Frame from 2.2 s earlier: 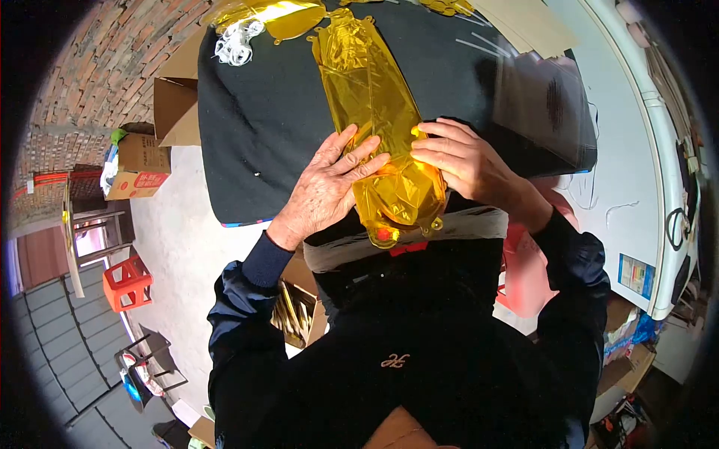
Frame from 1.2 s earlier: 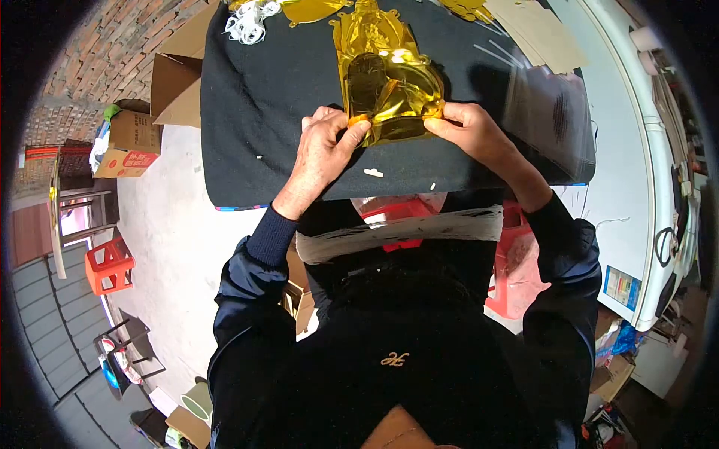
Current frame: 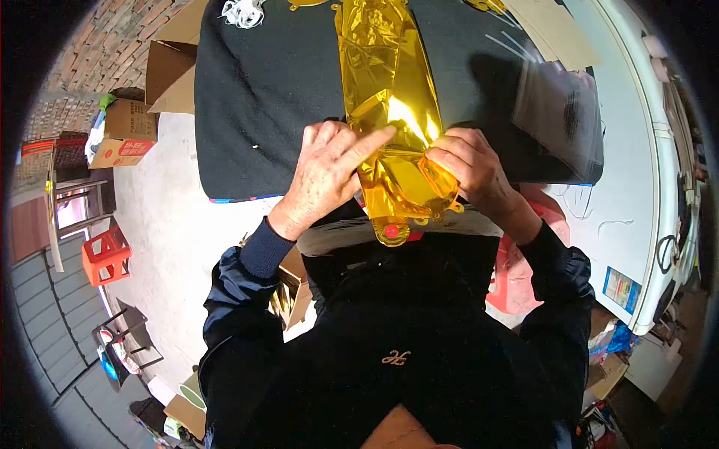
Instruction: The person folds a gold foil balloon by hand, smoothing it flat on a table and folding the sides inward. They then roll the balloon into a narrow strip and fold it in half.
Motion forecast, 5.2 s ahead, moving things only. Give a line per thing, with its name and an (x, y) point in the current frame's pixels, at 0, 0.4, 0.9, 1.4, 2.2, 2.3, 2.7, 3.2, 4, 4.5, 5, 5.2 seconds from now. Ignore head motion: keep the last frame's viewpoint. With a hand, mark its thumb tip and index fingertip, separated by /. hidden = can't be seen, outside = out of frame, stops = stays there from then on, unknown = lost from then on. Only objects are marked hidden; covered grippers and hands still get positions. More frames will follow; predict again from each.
gold foil balloon: (390, 95) (389, 94) (389, 91) (387, 92) (384, 79) (384, 76) (380, 74) (377, 72) (375, 73) (377, 72) (376, 62) (377, 59)
left hand: (361, 166)/(380, 146) (367, 170)/(382, 148) (367, 172)/(391, 152) (368, 169)/(386, 157) (371, 148)/(363, 114) (369, 144)/(358, 104) (365, 133)/(340, 85) (394, 173)/(407, 127) (414, 178)/(411, 124) (411, 171)/(409, 122) (413, 136)/(398, 109) (416, 128)/(398, 104)
right hand: (442, 170)/(431, 153) (441, 161)/(435, 145) (434, 171)/(426, 153) (430, 165)/(426, 154) (432, 132)/(444, 128) (431, 125)/(447, 125) (428, 122)/(439, 124) (428, 128)/(436, 127) (436, 127)/(444, 127) (432, 130)/(445, 136) (421, 114)/(439, 128) (421, 114)/(442, 125)

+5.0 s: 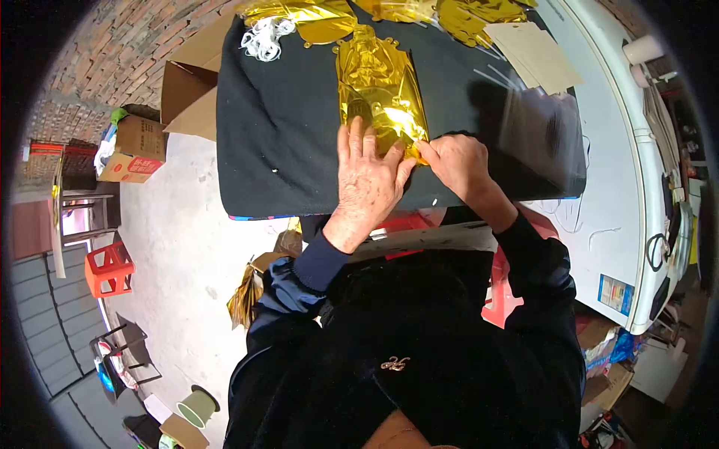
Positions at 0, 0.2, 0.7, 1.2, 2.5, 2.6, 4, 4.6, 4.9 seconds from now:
gold foil balloon: (380, 99) (380, 97) (380, 99) (399, 116) (406, 126) (407, 126) (407, 118) stops
left hand: (412, 163)/(399, 140) (414, 156)/(399, 136) (411, 161)/(410, 125) (363, 176)/(391, 139) (385, 173)/(369, 105) (384, 171)/(370, 104) (374, 145)/(369, 102) (355, 127)/(354, 96) (345, 119)/(340, 97)
right hand: (418, 144)/(434, 155) (418, 144)/(436, 153) (412, 89)/(417, 81) (358, 96)/(361, 87) (417, 174)/(429, 154) (414, 170)/(425, 153) (390, 138)/(406, 132) (391, 135)/(398, 131) (385, 134)/(391, 127)

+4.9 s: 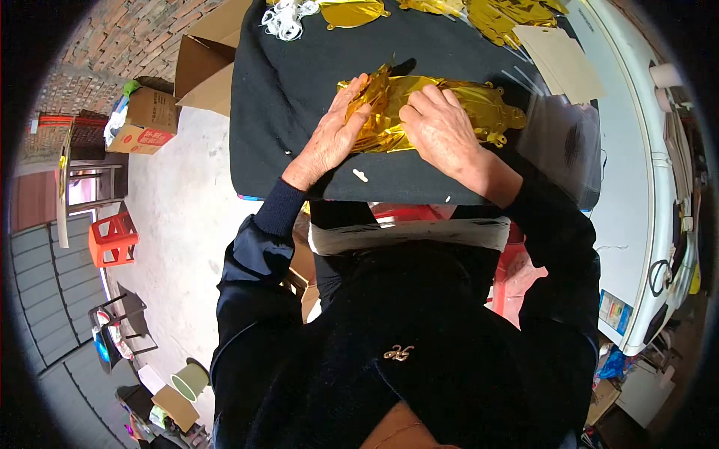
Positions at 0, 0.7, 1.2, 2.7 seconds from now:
gold foil balloon: (424, 110) (411, 108) (395, 109) (377, 110)
left hand: (365, 106)/(361, 83) (341, 94)/(351, 97) (282, 112)/(256, 95) (306, 108)/(291, 108)
right hand: (404, 125)/(410, 119) (398, 113)/(404, 107) stops

